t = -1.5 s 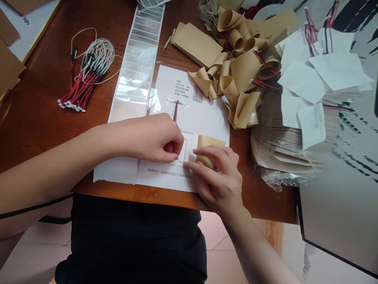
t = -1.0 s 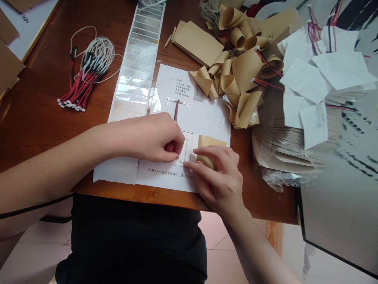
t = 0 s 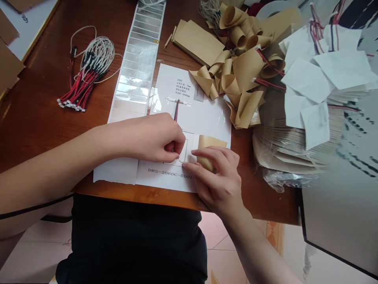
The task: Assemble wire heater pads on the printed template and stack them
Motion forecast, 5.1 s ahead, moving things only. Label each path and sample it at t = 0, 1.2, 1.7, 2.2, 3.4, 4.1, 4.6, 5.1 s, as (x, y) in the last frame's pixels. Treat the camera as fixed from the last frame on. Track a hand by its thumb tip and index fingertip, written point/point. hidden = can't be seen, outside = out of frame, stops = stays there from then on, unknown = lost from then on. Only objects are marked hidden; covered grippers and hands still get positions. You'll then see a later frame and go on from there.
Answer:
left hand: (172, 154)/(170, 159) (177, 151)/(172, 156) (179, 151)/(171, 151) (181, 146)/(175, 144) (181, 144)/(174, 145) (183, 144)/(175, 145) (177, 143)/(182, 140) (179, 144)/(178, 147)

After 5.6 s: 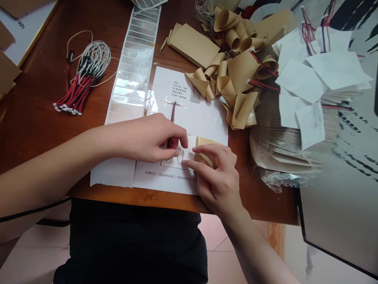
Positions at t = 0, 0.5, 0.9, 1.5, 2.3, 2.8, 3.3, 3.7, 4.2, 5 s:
left hand: (174, 151)/(182, 152) (171, 154)/(172, 161) (171, 158)/(170, 165) (171, 152)/(172, 158) (173, 150)/(174, 155) (175, 150)/(174, 155) (174, 151)/(175, 155) (174, 149)/(172, 153) (175, 149)/(174, 152) (174, 146)/(174, 150)
right hand: (202, 163)/(184, 164) (205, 164)/(184, 162) (204, 165)/(184, 166) (198, 165)/(183, 167) (199, 165)/(180, 167) (200, 166)/(181, 168) (191, 154)/(191, 152) (184, 156)/(188, 151) (185, 153)/(189, 150) (189, 158)/(199, 181)

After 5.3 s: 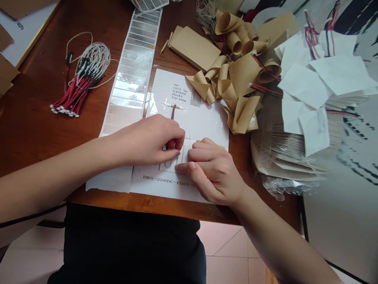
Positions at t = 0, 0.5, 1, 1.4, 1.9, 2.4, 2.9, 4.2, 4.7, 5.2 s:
left hand: (173, 151)/(173, 154) (174, 151)/(172, 153) (174, 150)/(172, 154) (174, 150)/(172, 154) (174, 150)/(171, 153) (174, 148)/(174, 151) (174, 145)/(172, 148) (177, 151)/(175, 146) (173, 141)/(175, 142) (174, 140)/(176, 141)
right hand: (189, 161)/(200, 185) (189, 158)/(193, 183) (190, 157)/(194, 181) (190, 156)/(195, 180) (190, 158)/(193, 182) (190, 157)/(190, 180) (196, 151)/(195, 175) (194, 152)/(180, 157) (195, 151)/(179, 157) (194, 151)/(177, 154)

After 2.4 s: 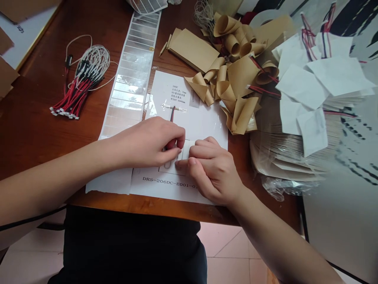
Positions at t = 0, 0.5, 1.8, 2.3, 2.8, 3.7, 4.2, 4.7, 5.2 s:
left hand: (173, 150)/(174, 153) (173, 146)/(171, 149) (176, 153)/(174, 147) (172, 142)/(174, 143) (173, 141)/(175, 142) (174, 150)/(172, 154) (176, 150)/(172, 154) (173, 142)/(175, 142) (174, 139)/(179, 136)
right hand: (190, 158)/(190, 181) (196, 152)/(194, 176) (194, 153)/(180, 158) (194, 152)/(178, 158) (193, 152)/(176, 155) (196, 148)/(189, 149) (198, 148)/(188, 148) (190, 152)/(182, 152) (181, 151)/(181, 152)

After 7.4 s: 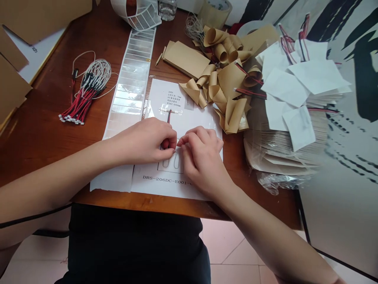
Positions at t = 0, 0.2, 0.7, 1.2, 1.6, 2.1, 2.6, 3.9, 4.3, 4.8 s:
left hand: (170, 150)/(167, 153) (170, 150)/(167, 152) (172, 151)/(168, 152) (172, 150)/(168, 153) (170, 150)/(168, 152) (171, 154)/(172, 144) (171, 152)/(172, 146) (172, 150)/(169, 153) (168, 151)/(166, 154) (165, 154)/(164, 156)
right hand: (185, 145)/(178, 148) (182, 147)/(180, 148) (179, 152)/(178, 155) (177, 150)/(175, 151) (176, 150)/(176, 153) (176, 151)/(175, 154) (177, 150)/(177, 152) (186, 141)/(180, 152) (185, 157)/(193, 181) (185, 160)/(193, 182)

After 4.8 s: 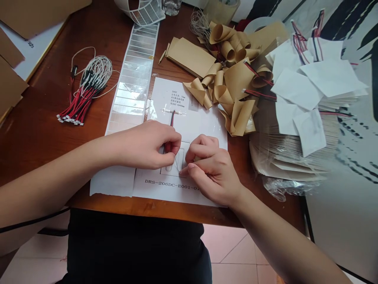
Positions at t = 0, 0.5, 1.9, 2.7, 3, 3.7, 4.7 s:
left hand: (169, 157)/(167, 160) (179, 160)/(173, 165) (174, 161)/(172, 165) (175, 157)/(175, 161) (176, 154)/(176, 159) (176, 151)/(173, 156) (175, 151)/(173, 156)

